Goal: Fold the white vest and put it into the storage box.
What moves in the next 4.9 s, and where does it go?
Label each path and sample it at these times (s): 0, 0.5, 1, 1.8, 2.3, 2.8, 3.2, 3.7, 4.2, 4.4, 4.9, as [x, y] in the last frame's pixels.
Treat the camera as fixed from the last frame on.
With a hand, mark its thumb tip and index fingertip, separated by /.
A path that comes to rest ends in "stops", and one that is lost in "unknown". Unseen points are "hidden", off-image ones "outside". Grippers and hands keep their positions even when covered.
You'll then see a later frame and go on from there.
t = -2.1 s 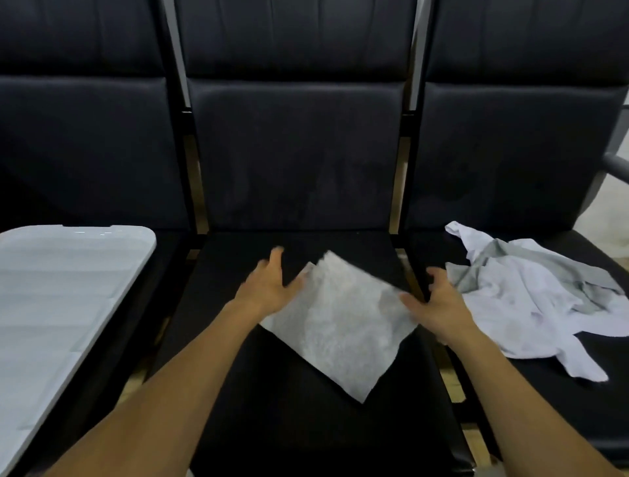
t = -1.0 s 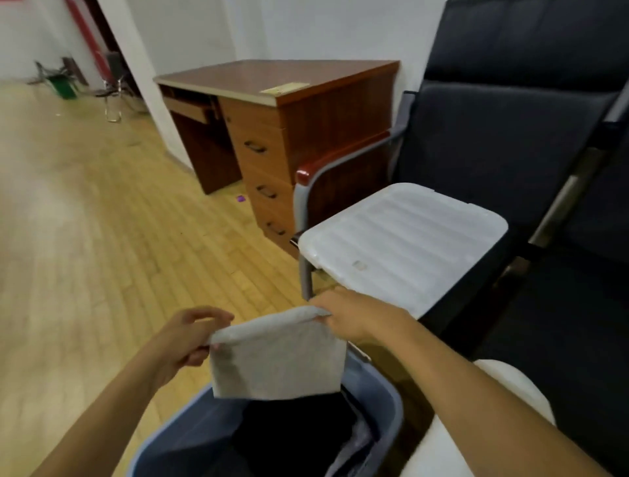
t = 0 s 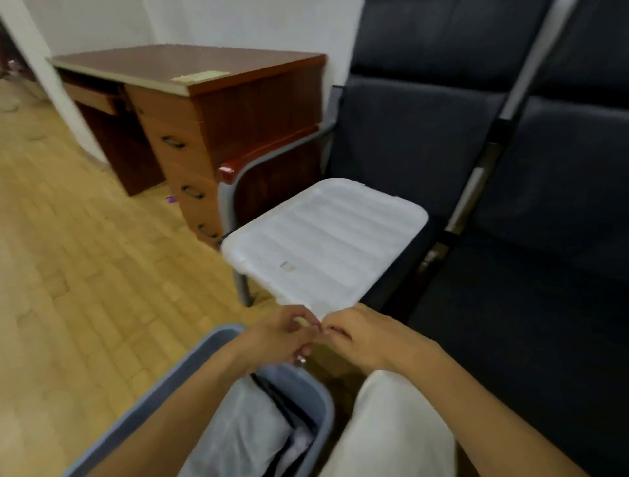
left hand: [317, 327]/[318, 332] outside outside outside outside [587, 215]/[621, 206] [614, 253]/[590, 274] [545, 249]/[580, 256] [517, 246]/[534, 251] [495, 223]/[504, 223] [516, 228]/[544, 230]
right hand: [330, 329]/[333, 345] outside outside outside outside outside outside outside outside outside outside

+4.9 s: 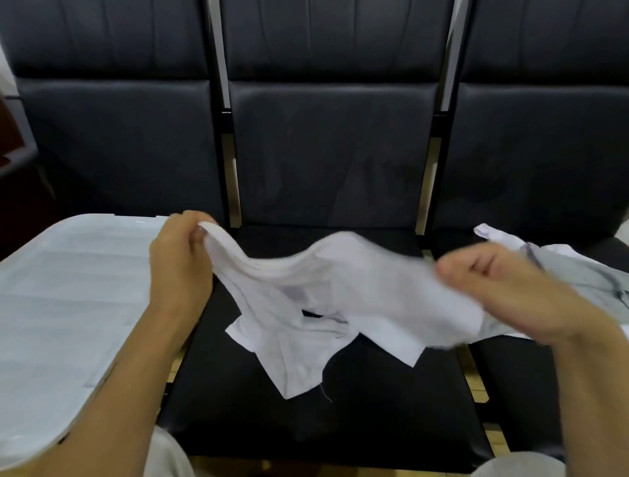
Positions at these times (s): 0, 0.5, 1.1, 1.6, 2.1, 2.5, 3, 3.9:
white vest: [329, 295] [339, 370] [321, 268] [322, 338] [305, 189] [293, 316] [315, 310] [358, 296]
left hand: [192, 235]/[218, 228] [328, 253]/[330, 242] [256, 244]/[276, 223] [181, 319]/[198, 323] [118, 154]/[118, 122] [195, 378]/[208, 354] [299, 334]/[282, 347] [403, 253]/[400, 254]
right hand: [428, 259]/[439, 303] [328, 264]/[321, 281] [463, 207]/[430, 191] [486, 297]/[478, 327] [513, 165]/[496, 133] [443, 409]/[439, 431] [393, 332]/[408, 340] [422, 276]/[414, 278]

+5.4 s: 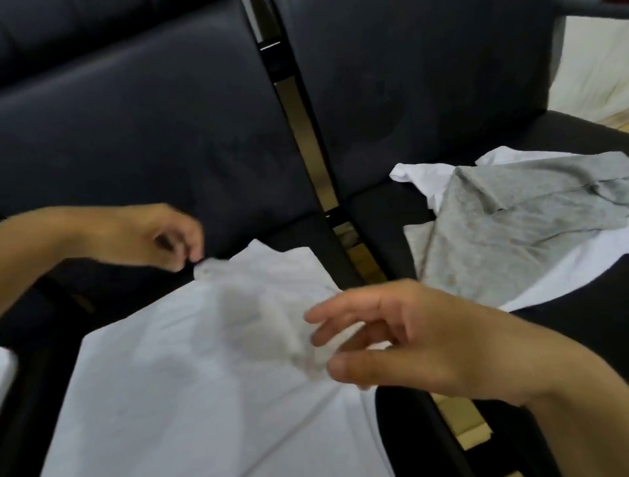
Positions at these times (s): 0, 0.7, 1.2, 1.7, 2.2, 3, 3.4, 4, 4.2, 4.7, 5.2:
white vest: [221, 379] [238, 397] [111, 416] hidden outside [171, 468] outside outside outside [307, 413] outside
left hand: [177, 267]/[193, 269] [270, 276]/[274, 272] outside unknown
right hand: [326, 365]/[306, 325] [338, 348]/[350, 355] [296, 249]/[283, 272] unknown

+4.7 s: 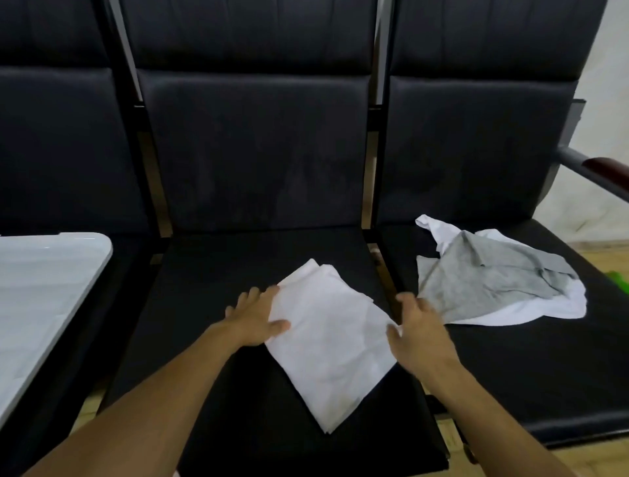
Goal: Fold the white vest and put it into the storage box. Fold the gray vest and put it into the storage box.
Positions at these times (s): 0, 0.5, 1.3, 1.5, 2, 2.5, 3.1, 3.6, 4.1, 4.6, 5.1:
white vest: [332, 339] [194, 329] hidden hidden hidden hidden hidden hidden hidden hidden hidden
gray vest: [491, 275] [491, 275] [491, 275] [491, 275] [491, 275] [491, 275] [488, 273] [448, 185] [305, 324] [254, 300] [211, 360]
left hand: [287, 321]/[280, 286] [209, 356]/[212, 313] unknown
right hand: [388, 325]/[398, 295] [209, 345]/[195, 327] unknown

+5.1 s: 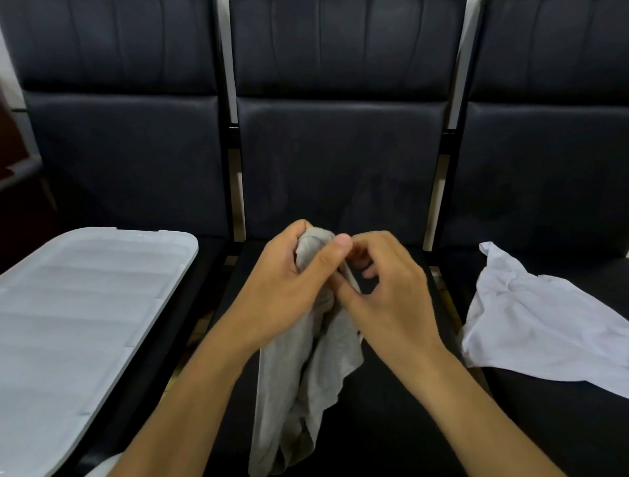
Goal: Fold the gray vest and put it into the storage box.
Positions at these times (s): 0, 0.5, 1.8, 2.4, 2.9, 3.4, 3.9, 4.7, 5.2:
gray vest: [305, 354] [318, 357] [347, 358] [378, 355] [350, 378] [306, 214] [324, 380] [398, 350] [390, 325]
left hand: [348, 232]/[337, 253] [331, 231]/[324, 232] [344, 252]/[346, 257] [316, 314]/[312, 330] [239, 344]/[233, 332] [91, 225]/[99, 211] [245, 359]/[242, 347] [456, 317]/[443, 298] [418, 256]/[432, 244]
right hand: [324, 268]/[335, 255] [304, 298]/[321, 241] [357, 305]/[352, 255] [433, 280]/[433, 293] [489, 313]/[502, 335] [527, 197]/[516, 208] [442, 360]/[446, 357] [503, 350]/[521, 366] [479, 304]/[491, 316]

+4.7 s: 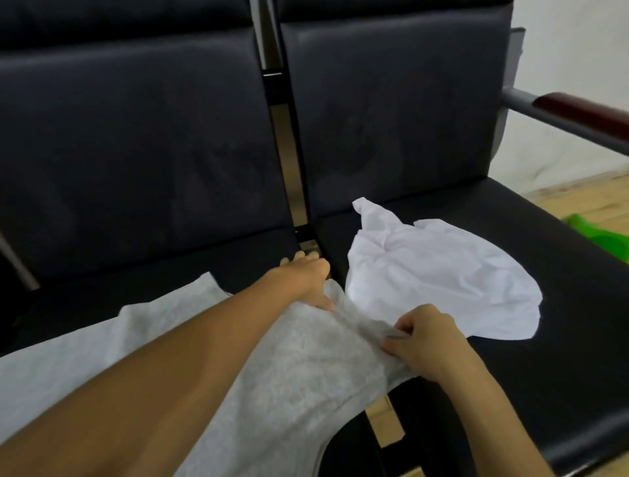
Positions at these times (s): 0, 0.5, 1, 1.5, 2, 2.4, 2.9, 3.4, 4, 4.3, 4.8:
gray vest: [265, 384] [200, 391] [144, 453] [145, 430] hidden hidden [110, 466] outside outside outside [174, 470]
left hand: [334, 306]/[319, 286] [256, 252]/[271, 229] [226, 346]/[253, 313] [143, 268]/[126, 263] unknown
right hand: [382, 339]/[402, 354] [312, 318]/[329, 332] [231, 474]/[285, 445] [300, 288]/[320, 299] unknown

